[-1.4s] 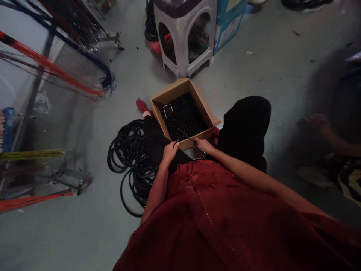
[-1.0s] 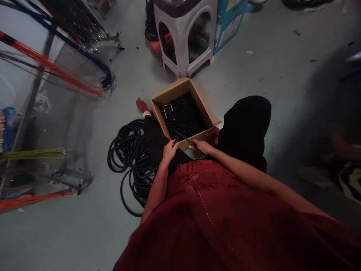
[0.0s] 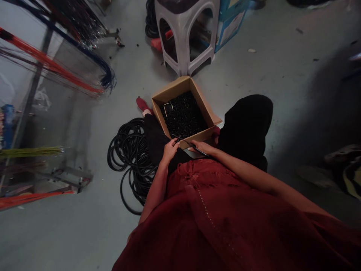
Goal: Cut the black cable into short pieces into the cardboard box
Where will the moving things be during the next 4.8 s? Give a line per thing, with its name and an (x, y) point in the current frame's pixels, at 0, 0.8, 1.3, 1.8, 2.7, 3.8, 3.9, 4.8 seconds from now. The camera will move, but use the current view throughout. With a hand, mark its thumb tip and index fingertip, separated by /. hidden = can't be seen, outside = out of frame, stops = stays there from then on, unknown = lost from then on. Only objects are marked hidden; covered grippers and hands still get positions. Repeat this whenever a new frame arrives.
black scissors: (191, 145) (191, 143) (191, 143) (191, 143) (191, 142) (192, 139) (193, 136) (200, 132)
black cable: (178, 140) (179, 141) (179, 141) (179, 141) (179, 140) (179, 140) (182, 142) (191, 143)
left hand: (179, 143)/(178, 139) (182, 143)/(183, 143) (182, 144)/(182, 143) (181, 143)/(182, 144) (181, 143)/(182, 144) (181, 143)/(182, 140) (184, 145)/(185, 142) (191, 148)/(192, 142)
right hand: (188, 149)/(190, 146) (192, 147)/(191, 144) (193, 147)/(193, 145) (193, 148)/(192, 144) (193, 147)/(193, 144) (190, 145)/(190, 141) (190, 143)/(191, 140) (195, 137)/(197, 133)

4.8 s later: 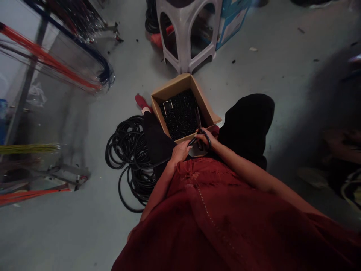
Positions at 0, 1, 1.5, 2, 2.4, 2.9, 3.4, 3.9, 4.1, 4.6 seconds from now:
black scissors: (200, 130) (189, 141) (191, 141) (190, 140) (193, 143) (194, 143) (194, 142) (194, 143) (197, 143) (194, 140)
black cable: (191, 142) (176, 140) (177, 139) (178, 139) (180, 140) (182, 139) (182, 140) (182, 142) (182, 139) (181, 138)
left hand: (191, 147)/(192, 141) (177, 141)/(177, 136) (180, 141)/(179, 138) (180, 141)/(180, 136) (180, 143)/(181, 137) (182, 141)/(186, 141) (184, 142)/(187, 139) (184, 144)/(186, 139) (183, 143)/(183, 136) (183, 140)/(183, 135)
right hand: (195, 136)/(197, 132) (188, 148)/(189, 143) (190, 147)/(189, 144) (191, 148)/(191, 144) (193, 152)/(191, 144) (195, 152)/(194, 145) (195, 152)/(193, 143) (196, 153)/(193, 143) (197, 152)/(194, 141) (197, 150)/(195, 139)

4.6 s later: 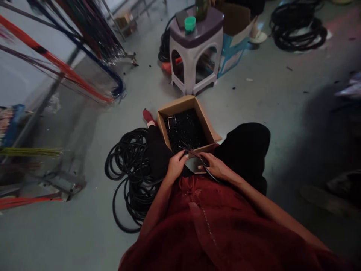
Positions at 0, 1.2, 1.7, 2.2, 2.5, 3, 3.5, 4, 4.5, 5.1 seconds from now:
black scissors: (197, 156) (201, 160) (199, 158) (199, 158) (199, 154) (202, 147) (205, 142) (198, 157) stops
black cable: (185, 154) (188, 153) (187, 153) (186, 152) (184, 153) (193, 160) (195, 157) (177, 150) (183, 152) (182, 152)
left hand: (187, 156)/(187, 150) (189, 157)/(189, 151) (188, 156)/(189, 151) (186, 155)/(187, 151) (185, 157)/(185, 150) (193, 164)/(196, 159) (192, 162)/(194, 158) (178, 153)/(178, 147) (183, 156)/(184, 150) (181, 156)/(182, 149)
right hand: (199, 167)/(198, 155) (204, 168)/(199, 161) (203, 167)/(199, 162) (202, 166)/(198, 162) (202, 162)/(199, 158) (198, 157)/(199, 151) (199, 151)/(201, 146) (197, 166)/(196, 158) stops

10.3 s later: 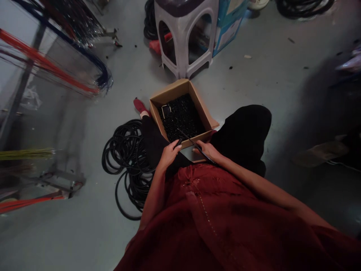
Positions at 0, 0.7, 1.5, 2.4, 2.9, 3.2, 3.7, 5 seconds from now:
black scissors: (194, 144) (196, 142) (195, 135) (198, 133) (192, 145) stops
right hand: (194, 150)/(195, 148) (195, 148)/(195, 146) (190, 146)/(191, 140) (192, 141)/(193, 135) (191, 154)/(190, 146) (190, 155)/(189, 147) (189, 154)/(188, 147) (191, 154)/(192, 150)

